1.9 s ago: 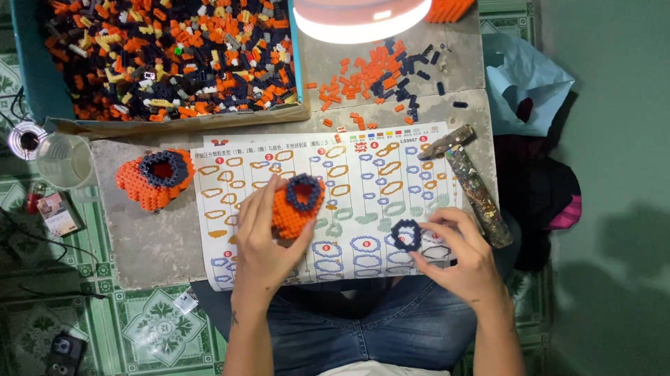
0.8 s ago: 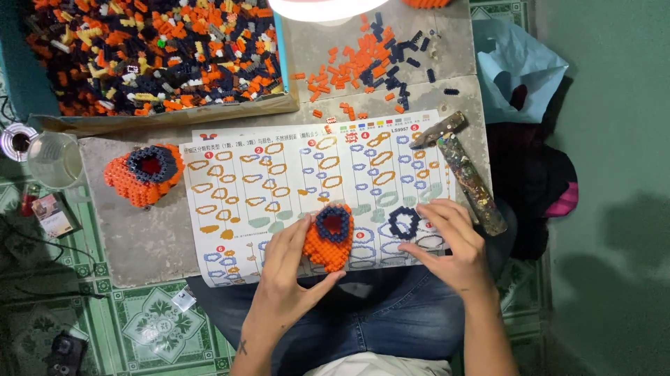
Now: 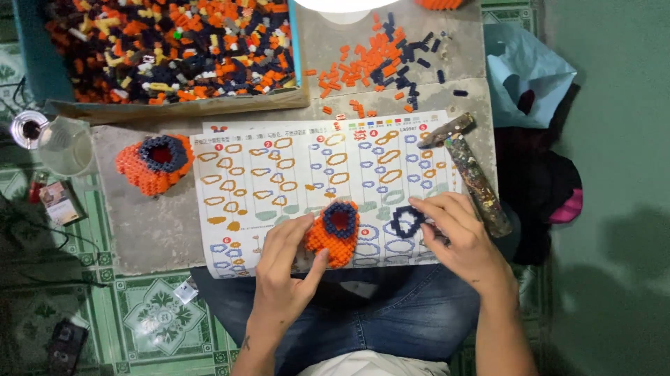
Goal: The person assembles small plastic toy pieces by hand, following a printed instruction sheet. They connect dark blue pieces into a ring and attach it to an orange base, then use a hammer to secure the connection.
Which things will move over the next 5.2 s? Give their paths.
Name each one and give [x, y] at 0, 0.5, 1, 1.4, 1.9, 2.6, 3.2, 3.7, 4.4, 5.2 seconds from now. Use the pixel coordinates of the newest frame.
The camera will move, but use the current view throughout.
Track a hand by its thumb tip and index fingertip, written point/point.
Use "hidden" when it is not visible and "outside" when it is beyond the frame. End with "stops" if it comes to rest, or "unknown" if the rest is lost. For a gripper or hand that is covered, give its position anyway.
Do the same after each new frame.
orange block base with dark blue rim: [334, 234] [328, 241] [326, 240] [328, 239] [328, 238] [328, 235] [330, 238] [330, 242] [333, 252] [353, 265]
dark blue block ring: [407, 221] [348, 225] [336, 221] [336, 219] [335, 219] [335, 215] [335, 217] [337, 221] [339, 230] [364, 295]
left hand: [325, 253]/[310, 217] [325, 248]/[318, 226] [325, 245]/[317, 221] [324, 239]/[317, 221] [324, 240]/[318, 222] [326, 235]/[318, 221] [331, 232]/[323, 222] [330, 229]/[327, 208] [328, 230]/[332, 209] [365, 314]/[357, 279]
right hand: [426, 230]/[413, 200] [373, 228]/[360, 196] [362, 226]/[344, 202] [361, 225]/[341, 201] [360, 224]/[345, 200] [360, 220]/[346, 205] [356, 210]/[344, 208] [354, 215]/[344, 207] [344, 238]/[340, 207] [368, 306]/[373, 279]

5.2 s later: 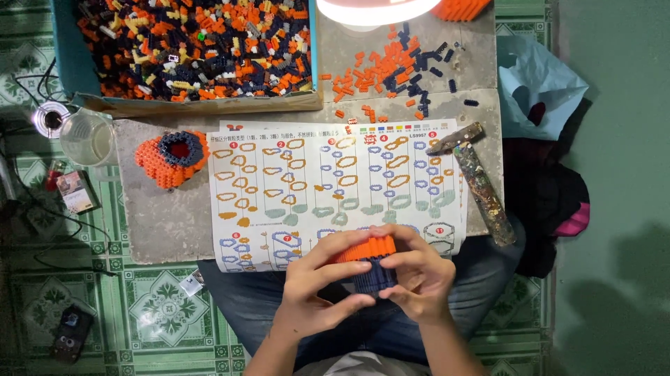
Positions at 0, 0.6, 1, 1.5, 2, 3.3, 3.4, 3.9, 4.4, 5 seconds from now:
orange block base with dark blue rim: [364, 254] [366, 260] [373, 267] [369, 256] [358, 248] [371, 259] [369, 257] [374, 268] [376, 274] [369, 257]
dark blue block ring: [374, 284] [373, 288] [379, 297] [385, 278] [376, 265] [390, 277] [387, 277] [389, 291] [388, 302] [383, 277]
left hand: [375, 302]/[369, 267] [378, 302]/[372, 276] [385, 318]/[375, 276] [390, 314]/[369, 240] [380, 297]/[358, 222] [377, 297]/[367, 237] [375, 297]/[367, 236] [394, 304]/[374, 253] [394, 319]/[374, 262] [390, 302]/[367, 239]
right hand: [378, 295]/[384, 268] [377, 300]/[383, 277] [388, 319]/[391, 291] [395, 302]/[397, 254] [380, 281]/[381, 211] [404, 288]/[397, 243] [396, 285]/[397, 244] [412, 305]/[400, 262] [405, 334]/[401, 271] [391, 294]/[391, 237]

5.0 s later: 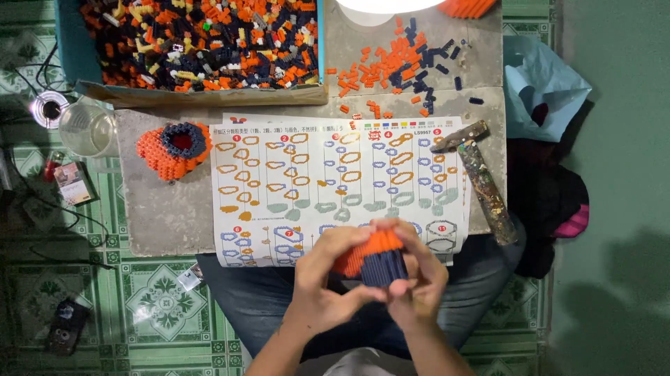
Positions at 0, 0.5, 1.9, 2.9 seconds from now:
orange block base with dark blue rim: [371, 254] [339, 211] [336, 205] [339, 204]
dark blue block ring: [384, 274] [346, 198] [347, 192] [350, 189]
hammer with paint-speckled handle: [483, 182] [480, 181] [389, 212] [396, 236]
left hand: [391, 299]/[369, 236] [342, 198]/[337, 177] [354, 217]/[335, 172] [353, 215]/[338, 169]
right hand: [392, 290]/[392, 234] [476, 211]/[493, 177] [416, 247]/[405, 212] [429, 273]/[417, 240]

